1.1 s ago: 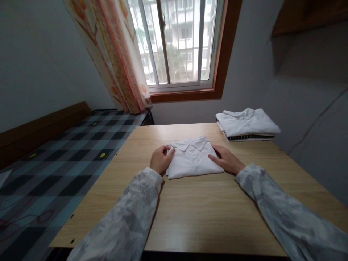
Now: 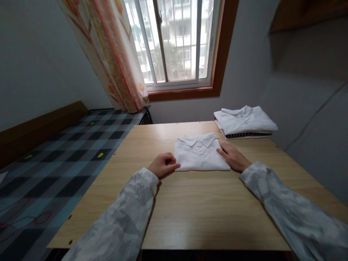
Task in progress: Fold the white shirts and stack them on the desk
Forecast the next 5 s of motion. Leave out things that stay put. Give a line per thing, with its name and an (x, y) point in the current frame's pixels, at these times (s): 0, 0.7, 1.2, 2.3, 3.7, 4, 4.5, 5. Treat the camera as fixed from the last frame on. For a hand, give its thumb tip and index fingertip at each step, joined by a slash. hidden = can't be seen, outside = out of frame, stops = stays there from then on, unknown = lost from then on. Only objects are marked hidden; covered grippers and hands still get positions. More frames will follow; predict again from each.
left hand: (181, 165)/(175, 167) (174, 152)/(171, 155) (172, 150)/(169, 154) (180, 164)/(178, 156) (179, 157)/(173, 162) (179, 156)/(171, 166) (190, 159)/(190, 151) (185, 155)/(181, 143)
right hand: (218, 149)/(213, 146) (214, 160)/(217, 156) (215, 159)/(221, 157) (215, 162)/(215, 156) (218, 159)/(218, 153) (218, 154)/(218, 149) (215, 160)/(208, 150) (209, 164)/(209, 148)

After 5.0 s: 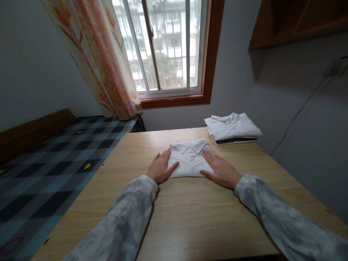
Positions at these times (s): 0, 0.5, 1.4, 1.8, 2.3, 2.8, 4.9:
white collared shirt: (190, 159) (190, 159) (192, 160) (191, 163) (190, 167) (188, 167) hidden
left hand: (178, 163)/(173, 151) (189, 154)/(187, 144) (175, 158)/(170, 145) (175, 156)/(166, 146) (174, 153)/(174, 152) (170, 151)/(171, 153) (172, 152)/(171, 153)
right hand: (201, 171)/(201, 155) (192, 156)/(193, 145) (206, 153)/(207, 145) (207, 153)/(207, 145) (201, 155)/(203, 146) (203, 154)/(204, 149) unknown

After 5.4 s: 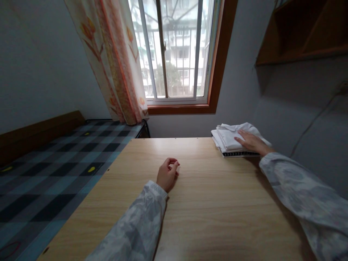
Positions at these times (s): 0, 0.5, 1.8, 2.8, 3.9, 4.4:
white collared shirt: (235, 137) (243, 138) stops
left hand: (180, 162)/(178, 163) (181, 165)/(180, 163) (196, 182)/(192, 164) (196, 183)/(193, 164) (191, 175)/(189, 163) (191, 175)/(190, 165)
right hand: (237, 137)/(239, 131) (225, 160)/(222, 149) (200, 181)/(198, 164) (200, 182)/(198, 164) (243, 149)/(246, 138) (249, 145)/(246, 141)

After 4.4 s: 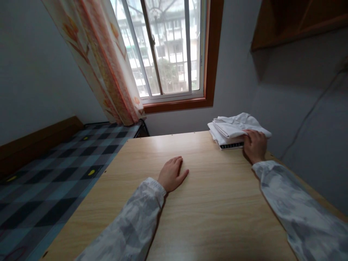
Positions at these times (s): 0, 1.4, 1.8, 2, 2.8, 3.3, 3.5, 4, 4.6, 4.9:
white collared shirt: (239, 127) (202, 182) (200, 184) (199, 183) (181, 150) (174, 170) (173, 172) (198, 159) (226, 164) (224, 165)
left hand: (187, 171)/(185, 160) (187, 170)/(187, 165) (195, 177)/(194, 159) (193, 167)/(186, 170) (146, 136)/(145, 141) (141, 154)/(139, 158) (138, 152)/(137, 156) (138, 149)/(138, 151) (171, 159)/(172, 160) (171, 161)/(173, 163)
right hand: (245, 135)/(242, 131) (203, 165)/(202, 163) (197, 162)/(198, 161) (202, 155)/(200, 152) (205, 127)/(209, 129) (211, 170)/(209, 161) (209, 163)/(213, 163) (227, 144)/(235, 144) (175, 160)/(176, 154) (171, 163)/(172, 162)

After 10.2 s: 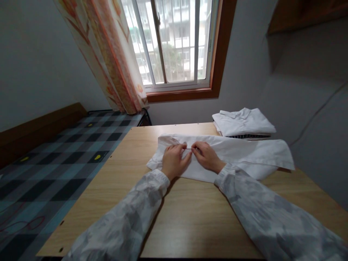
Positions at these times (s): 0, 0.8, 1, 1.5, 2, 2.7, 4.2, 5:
left hand: (189, 153)/(188, 149) (191, 153)/(191, 155) (190, 153)/(191, 156) (190, 153)/(191, 157) (190, 152)/(192, 156) (189, 153)/(190, 157) (188, 148)/(185, 155) (185, 155)/(184, 157)

